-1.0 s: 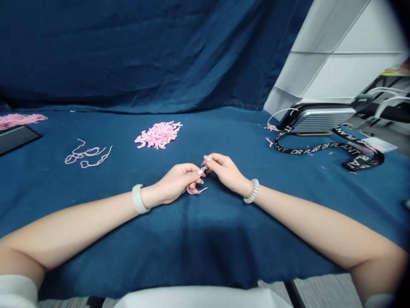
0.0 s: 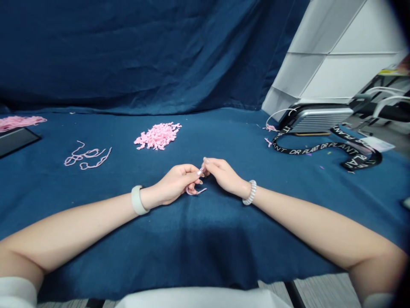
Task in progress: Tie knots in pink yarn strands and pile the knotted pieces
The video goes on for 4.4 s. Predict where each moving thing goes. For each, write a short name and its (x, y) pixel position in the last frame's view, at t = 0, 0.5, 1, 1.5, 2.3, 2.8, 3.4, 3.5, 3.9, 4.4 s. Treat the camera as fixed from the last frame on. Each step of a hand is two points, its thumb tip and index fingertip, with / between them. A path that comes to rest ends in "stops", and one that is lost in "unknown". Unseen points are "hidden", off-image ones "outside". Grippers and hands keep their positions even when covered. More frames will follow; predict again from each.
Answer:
right hand: (203, 159)/(205, 174) (205, 158)/(210, 173) (202, 165)/(207, 175) (205, 162)/(203, 166) (202, 172)/(201, 172) (203, 171)/(204, 173) (199, 167)/(205, 179) (197, 169)/(204, 182) (198, 167)/(207, 182) (202, 163)/(208, 177)

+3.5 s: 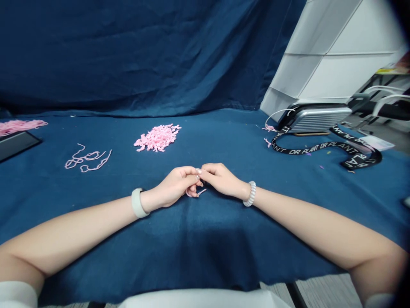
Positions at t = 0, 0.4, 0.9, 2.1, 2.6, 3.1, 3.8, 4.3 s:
short pink yarn strand: (193, 192) (193, 192) (195, 189) (214, 167) (202, 170) (203, 201) (204, 193) (204, 194)
left hand: (203, 177)/(201, 182) (203, 178)/(200, 183) (204, 177)/(202, 181) (207, 185)/(208, 189) (186, 160)/(194, 174) (202, 186)/(205, 187) (198, 187)/(202, 186) (196, 195)/(200, 189)
right hand: (197, 171)/(204, 183) (198, 169)/(207, 183) (202, 164)/(208, 178) (223, 145)/(223, 158) (207, 160)/(213, 178) (207, 184)/(211, 203) (208, 176)/(207, 192) (207, 176)/(209, 194)

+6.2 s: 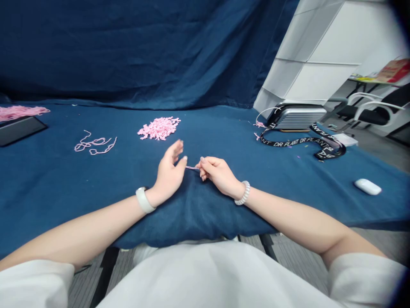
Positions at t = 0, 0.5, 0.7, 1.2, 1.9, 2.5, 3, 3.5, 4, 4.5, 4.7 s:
short pink yarn strand: (192, 169) (200, 172) (199, 170) (195, 166) (190, 161) (200, 172) (202, 169) (201, 177) (201, 178) (206, 165) (211, 163)
left hand: (186, 158)/(182, 141) (204, 171)/(208, 174) (204, 172)/(210, 179) (206, 175)/(207, 182) (188, 156)/(187, 157) (196, 164)/(193, 168) (197, 164)/(194, 167) (200, 168)/(197, 172) (202, 174)/(202, 177) (203, 171)/(204, 174) (206, 175)/(206, 176)
right hand: (200, 159)/(198, 169) (200, 163)/(191, 160) (200, 164)/(192, 159) (200, 164)/(191, 159) (198, 169)/(194, 150) (203, 158)/(201, 153) (213, 150)/(209, 148) (203, 158)/(199, 159) (197, 167)/(195, 172) (211, 149)/(210, 156) (217, 143)/(217, 149)

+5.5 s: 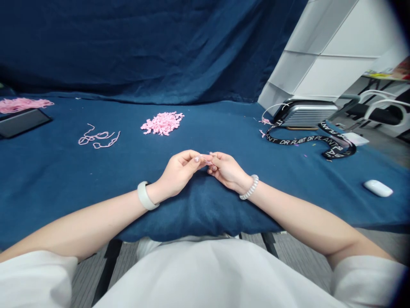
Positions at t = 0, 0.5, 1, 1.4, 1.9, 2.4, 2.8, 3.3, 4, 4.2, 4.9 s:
short pink yarn strand: (208, 159) (204, 165) (205, 167) (205, 169) (207, 168) (204, 168) (206, 171) (205, 173) (204, 174) (206, 173) (201, 174)
left hand: (203, 159)/(206, 163) (202, 158)/(205, 158) (206, 161)/(207, 160) (205, 160)/(204, 165) (211, 168)/(206, 172) (200, 158)/(200, 162) (208, 166)/(208, 169) (207, 163)/(204, 167) (206, 161)/(204, 167) (209, 166)/(208, 168) (208, 162)/(203, 167)

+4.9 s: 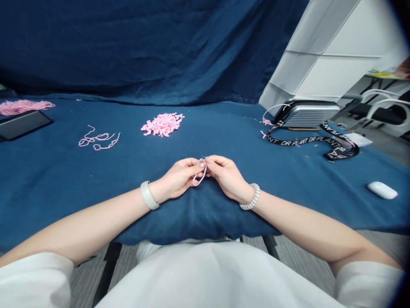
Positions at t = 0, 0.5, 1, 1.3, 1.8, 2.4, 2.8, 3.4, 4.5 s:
left hand: (207, 165)/(202, 170) (210, 170)/(206, 175) (208, 169)/(204, 171) (208, 169)/(205, 173) (209, 168)/(203, 175) (209, 170)/(203, 177) (209, 169)/(205, 175) (210, 171)/(205, 179) (212, 171)/(207, 179)
right hand: (205, 160)/(203, 165) (204, 163)/(201, 165) (206, 159)/(201, 163) (204, 162)/(203, 166) (203, 160)/(205, 167) (203, 166)/(203, 169) (204, 166)/(200, 168) (202, 166)/(208, 174) (206, 158)/(207, 166)

